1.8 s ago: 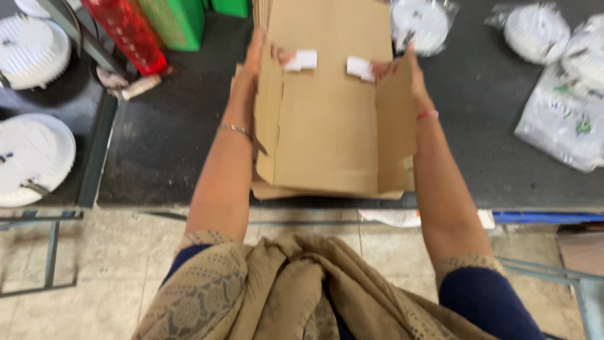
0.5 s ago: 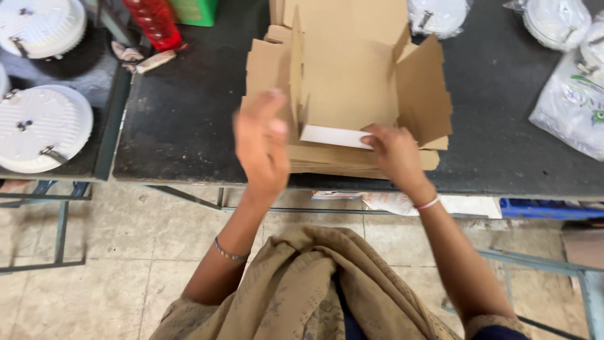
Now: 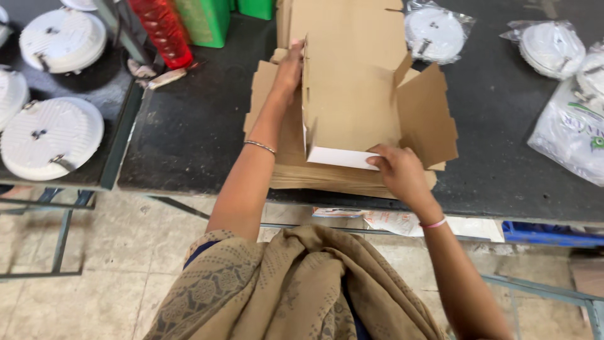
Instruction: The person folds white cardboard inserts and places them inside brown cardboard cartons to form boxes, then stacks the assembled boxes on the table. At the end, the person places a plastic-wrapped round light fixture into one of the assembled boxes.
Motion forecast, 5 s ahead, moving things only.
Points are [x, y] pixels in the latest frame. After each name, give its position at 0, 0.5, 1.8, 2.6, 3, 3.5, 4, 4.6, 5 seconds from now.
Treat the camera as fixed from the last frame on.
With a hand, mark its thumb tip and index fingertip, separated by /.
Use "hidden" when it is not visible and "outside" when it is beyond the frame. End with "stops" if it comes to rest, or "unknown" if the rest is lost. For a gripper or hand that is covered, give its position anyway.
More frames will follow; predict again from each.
white and brown cardboard box: [353, 99] [356, 104] [358, 109] [359, 115] [360, 114] [371, 106] [379, 105] [345, 100] [346, 114]
left hand: [300, 30]/[310, 32] [309, 40]/[320, 44] [312, 73]/[303, 68] [317, 90]/[302, 64] [311, 87]/[300, 62] [309, 107]/[293, 96] [352, 155]/[346, 141] [304, 74]/[314, 64] [370, 183]/[367, 166]
right hand: [373, 158]/[371, 154] [366, 159]/[366, 158] [361, 166]/[349, 153] [338, 175]/[351, 167] [318, 165]/[342, 142] [344, 171]/[352, 159] [363, 165]/[368, 158] [412, 127]/[392, 105] [420, 144]/[416, 142]

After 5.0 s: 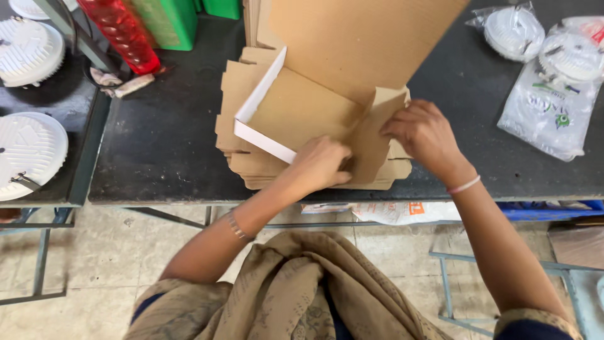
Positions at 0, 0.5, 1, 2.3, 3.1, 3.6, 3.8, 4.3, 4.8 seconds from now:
white and brown cardboard box: [316, 109] [337, 99] [335, 98] [324, 87] [334, 72] [349, 69] [351, 62] [333, 93] [333, 93]
plastic-wrapped round light fixture: [513, 33] [513, 33] hidden hidden [520, 29] [503, 49] [506, 64] [330, 94] [330, 115]
left hand: [347, 176]/[343, 159] [305, 140]/[297, 144] [319, 157]/[305, 155] [336, 149]/[326, 139] [361, 154]/[352, 109] [392, 139]/[379, 95] [366, 119]/[349, 84] [290, 138]/[275, 101] [288, 103]/[268, 73]
right hand: [393, 134]/[389, 131] [373, 162]/[367, 136] [378, 145]/[365, 137] [350, 142]/[346, 132] [518, 56]/[524, 39] [504, 74]/[510, 64] [510, 91]/[521, 75] [356, 131]/[349, 100] [377, 104]/[376, 88]

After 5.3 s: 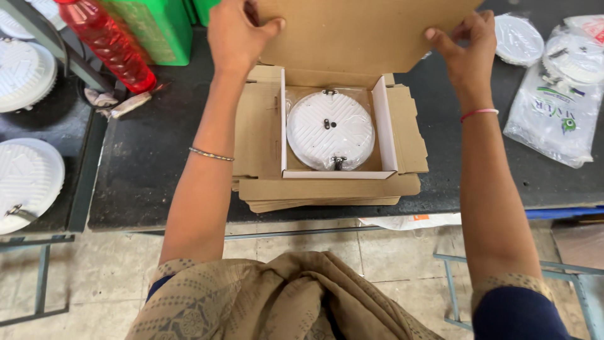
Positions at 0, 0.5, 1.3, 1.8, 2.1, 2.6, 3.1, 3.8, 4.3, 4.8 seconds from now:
white and brown cardboard box: [336, 111] [336, 112] [335, 124] [350, 58] [350, 59] [350, 49] [352, 51] [350, 59] [387, 63] outside
left hand: [278, 24]/[255, 20] [283, 63]/[282, 18] [295, 178]/[287, 128] [306, 11]/outside [284, 14]/outside outside outside [301, 55]/[289, 25] [355, 79]/[338, 32] outside
right hand: [433, 33]/[448, 23] [416, 78]/[417, 42] [377, 179]/[384, 132] [435, 14]/outside [448, 34]/[448, 15] outside [443, 13]/outside [418, 56]/[432, 42] [440, 101]/[454, 98] outside

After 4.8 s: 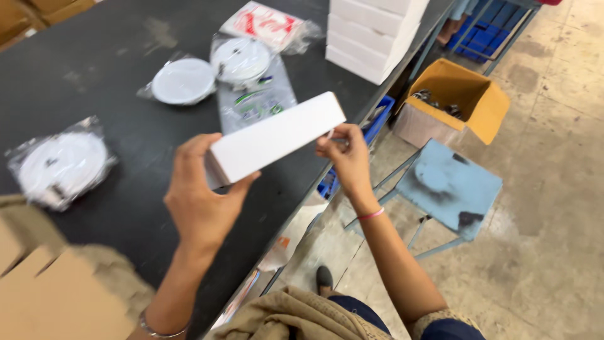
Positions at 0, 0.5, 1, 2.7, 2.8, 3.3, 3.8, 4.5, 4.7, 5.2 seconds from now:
white and brown cardboard box: [276, 139] outside outside hidden hidden hidden hidden hidden hidden hidden
white and brown cardboard box: [47, 297] [47, 297] [47, 297] [47, 297] [47, 297] outside outside outside outside outside
left hand: [254, 172]/[213, 139] outside outside [280, 113]/[261, 100] [240, 150]/[218, 140] outside outside outside outside outside
right hand: [318, 140]/[331, 128] [367, 192]/[373, 174] [393, 198]/[394, 192] [329, 21]/[325, 16] [291, 53]/[287, 51] [149, 251]/[135, 233] [147, 287]/[128, 250] outside outside [152, 287]/[166, 254]

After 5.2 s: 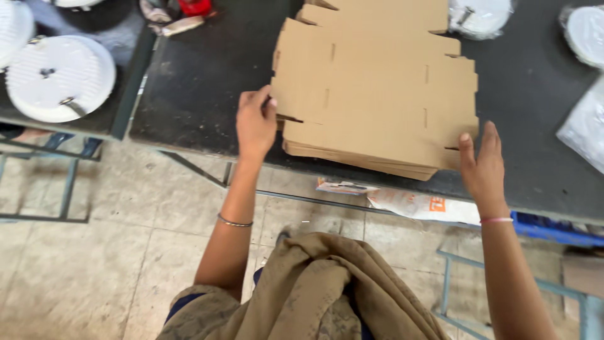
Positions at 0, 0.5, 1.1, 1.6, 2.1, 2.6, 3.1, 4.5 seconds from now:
white and brown cardboard box: [377, 85] [389, 83] [397, 85] [385, 78] [376, 76] [361, 76] [366, 76] [371, 82]
left hand: [271, 101]/[268, 88] [285, 94]/[279, 86] [294, 93]/[271, 74] [297, 96]/[294, 85] [353, 123]/[342, 90] [322, 20]/[308, 26] [337, 34]/[329, 4] [307, 156]/[303, 137]
right hand: [461, 139]/[476, 131] [476, 115]/[468, 117] [500, 128]/[499, 124] [479, 131]/[474, 121] [380, 123]/[398, 93] [438, 40]/[425, 46] [409, 55]/[428, 40] [423, 175]/[420, 159]

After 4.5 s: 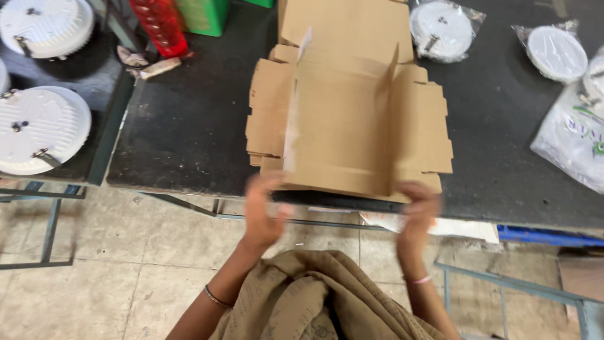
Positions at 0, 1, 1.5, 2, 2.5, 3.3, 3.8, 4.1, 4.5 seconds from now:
white and brown cardboard box: [342, 118] [353, 125] [342, 120] [345, 109] [346, 113] [361, 107] [361, 95] [358, 110] [351, 114]
left hand: [284, 195]/[280, 175] [331, 162]/[331, 121] [275, 123]/[260, 99] [238, 37]/[277, 44] [278, 40]/[303, 63] [332, 76]/[331, 68] [318, 76]/[302, 57] [310, 66]/[301, 50] [304, 85]/[290, 58]
right hand: [404, 202]/[400, 185] [305, 206]/[318, 175] [331, 192]/[337, 162] [349, 169]/[355, 159] [346, 171]/[350, 163] [350, 168]/[334, 146] [351, 162]/[353, 143] [342, 172]/[346, 159] [303, 171]/[324, 149]

